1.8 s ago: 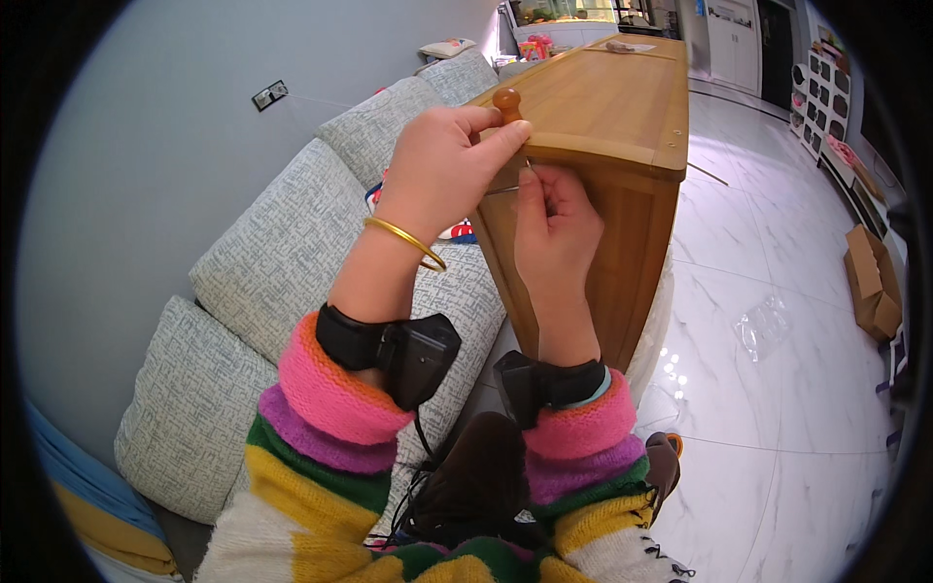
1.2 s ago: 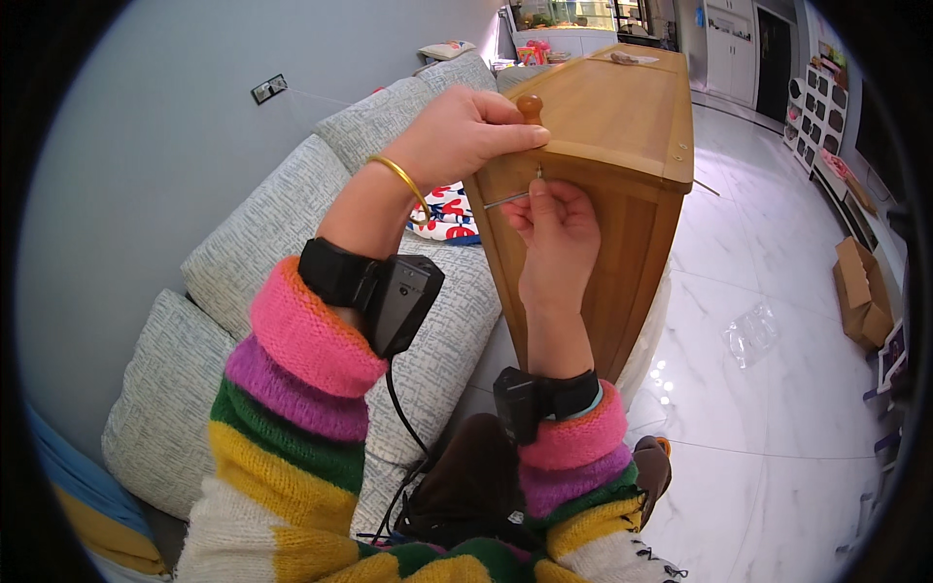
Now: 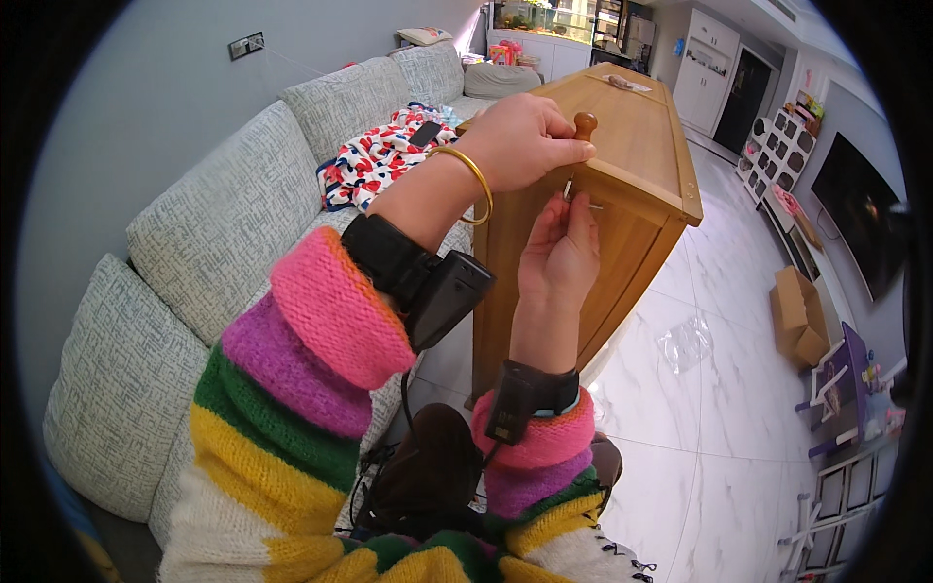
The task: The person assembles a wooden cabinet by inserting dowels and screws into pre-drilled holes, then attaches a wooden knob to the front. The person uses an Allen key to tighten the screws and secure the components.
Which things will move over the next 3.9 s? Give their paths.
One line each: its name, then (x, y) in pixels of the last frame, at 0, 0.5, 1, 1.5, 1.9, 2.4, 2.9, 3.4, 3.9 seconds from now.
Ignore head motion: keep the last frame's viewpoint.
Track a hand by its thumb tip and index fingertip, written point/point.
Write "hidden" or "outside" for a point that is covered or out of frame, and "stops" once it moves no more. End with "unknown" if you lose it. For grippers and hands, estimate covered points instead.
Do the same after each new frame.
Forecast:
metal Allen key: (574, 201) (578, 194) (578, 190) (576, 188) (575, 184) (562, 236) (569, 229) (567, 205) (565, 203)
right hand: (586, 197)/(577, 201) (572, 194)/(592, 195) (572, 197)/(582, 194) (567, 191)/(577, 193) (565, 188)/(572, 186) (582, 222)/(582, 208) (573, 230)/(575, 226) (566, 221)/(555, 209) (561, 216)/(546, 207)

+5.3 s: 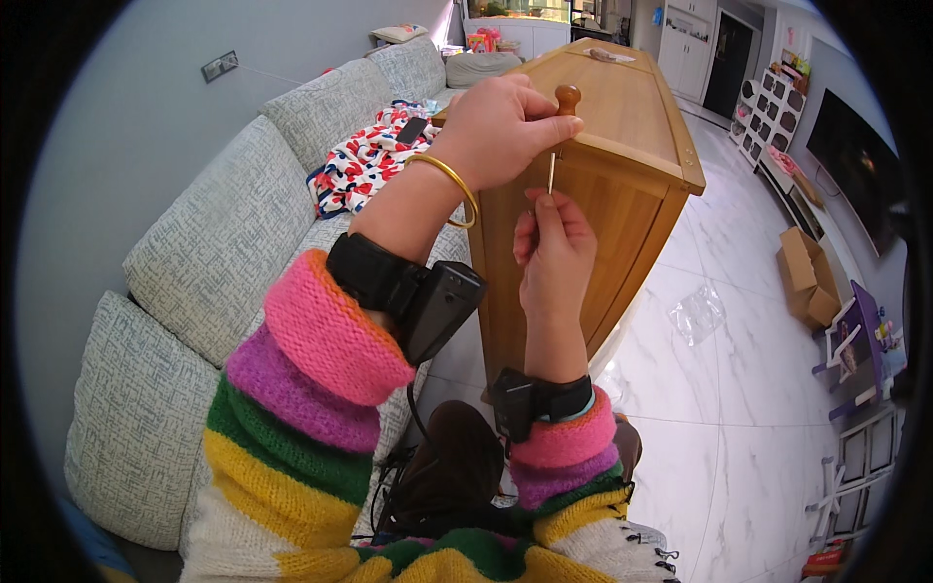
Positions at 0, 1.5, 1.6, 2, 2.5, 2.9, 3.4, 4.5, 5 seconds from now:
metal Allen key: (551, 181) (550, 182) (549, 182) (529, 170) (508, 171) (510, 166) (499, 163) (516, 153) (515, 152)
wooden knob: (567, 102) (556, 99) (555, 98) (528, 77) (514, 73) (518, 73) (514, 74) (519, 81) (522, 82)
left hand: (568, 126)/(550, 120) (560, 126)/(537, 123) (557, 126)/(536, 123) (539, 105)/(523, 109) (518, 84)/(515, 95) (521, 85)/(516, 98) (521, 87)/(515, 100) (529, 99)/(521, 106) (532, 100)/(524, 107)
right hand: (547, 194)/(527, 194) (548, 195)/(530, 193) (547, 196)/(528, 193) (531, 188)/(509, 189) (510, 192)/(486, 200) (513, 192)/(508, 194) (497, 171)/(496, 170) (515, 160)/(505, 163) (513, 158)/(508, 160)

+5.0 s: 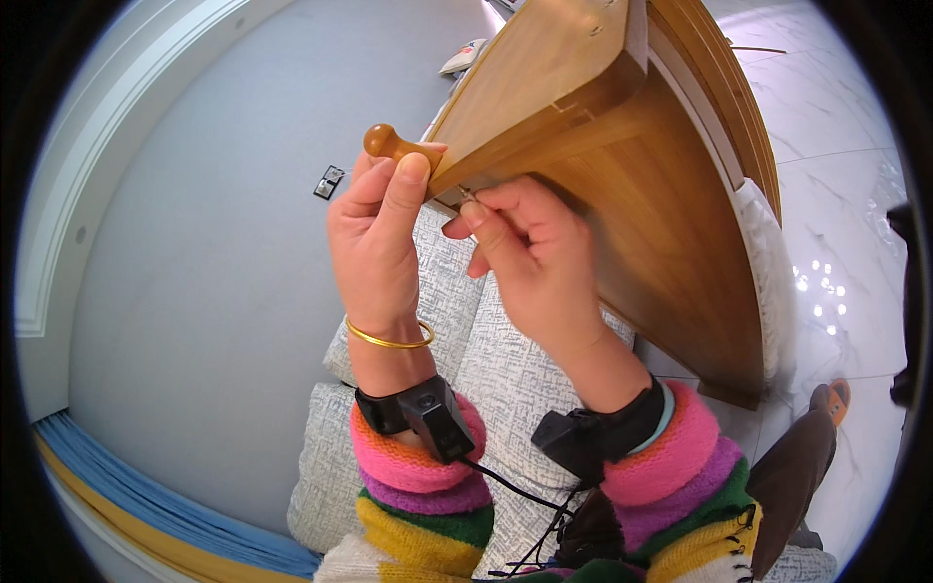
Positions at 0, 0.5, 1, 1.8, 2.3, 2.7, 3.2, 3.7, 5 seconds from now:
metal Allen key: (472, 200) (480, 188) (543, 177) (589, 173) (591, 172) (596, 177) (565, 183) (574, 187) (583, 168)
wooden knob: (395, 146) (412, 138) (471, 108) (490, 93) (486, 98) (488, 97) (491, 97) (483, 101) (505, 120)
left hand: (413, 157)/(437, 151) (438, 154)/(453, 148) (491, 136)/(492, 134) (509, 121)/(505, 116) (504, 126)/(503, 122) unknown
right hand: (470, 210)/(473, 212) (481, 194)/(479, 215) (540, 180)/(538, 210) (602, 191)/(593, 195) (628, 181)/(597, 174) (612, 198)/(609, 184) (587, 205)/(569, 224) (568, 233)/(589, 210) (587, 206)/(600, 186)

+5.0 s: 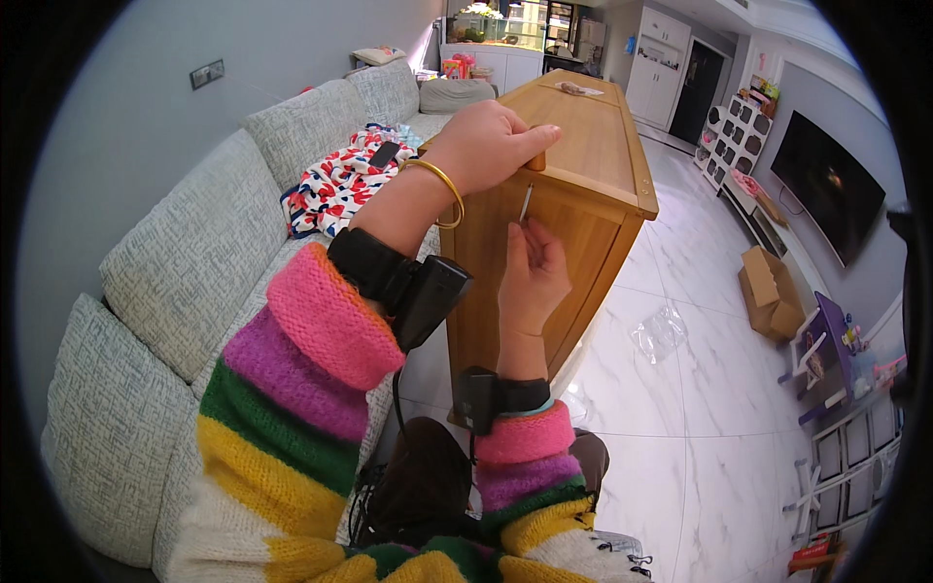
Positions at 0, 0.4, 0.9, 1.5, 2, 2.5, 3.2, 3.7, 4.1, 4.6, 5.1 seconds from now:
metal Allen key: (525, 207) (528, 210) (529, 210) (528, 211) (524, 212) (522, 209) (497, 205) (518, 212) (525, 213) stops
wooden knob: (536, 157) (541, 136) (545, 135) (545, 136) (543, 140) (538, 139) (517, 127) (530, 133) (538, 134) stops
left hand: (554, 134)/(523, 160) (567, 136)/(534, 130) (562, 143)/(540, 143) (565, 143)/(541, 140) (565, 142)/(536, 141) (556, 143)/(522, 142) (539, 127)/(510, 136) (548, 133)/(525, 141) (551, 134)/(525, 142) (556, 138)/(531, 143) (560, 139)/(534, 142)
right hand: (514, 229)/(525, 223) (521, 231)/(530, 225) (530, 232)/(526, 228) (513, 242)/(525, 228) (528, 226)/(512, 226) (513, 226)/(518, 222) (490, 218)/(480, 229) (509, 232)/(516, 226) (511, 239)/(523, 233) (532, 219)/(514, 225) (514, 227)/(524, 222)

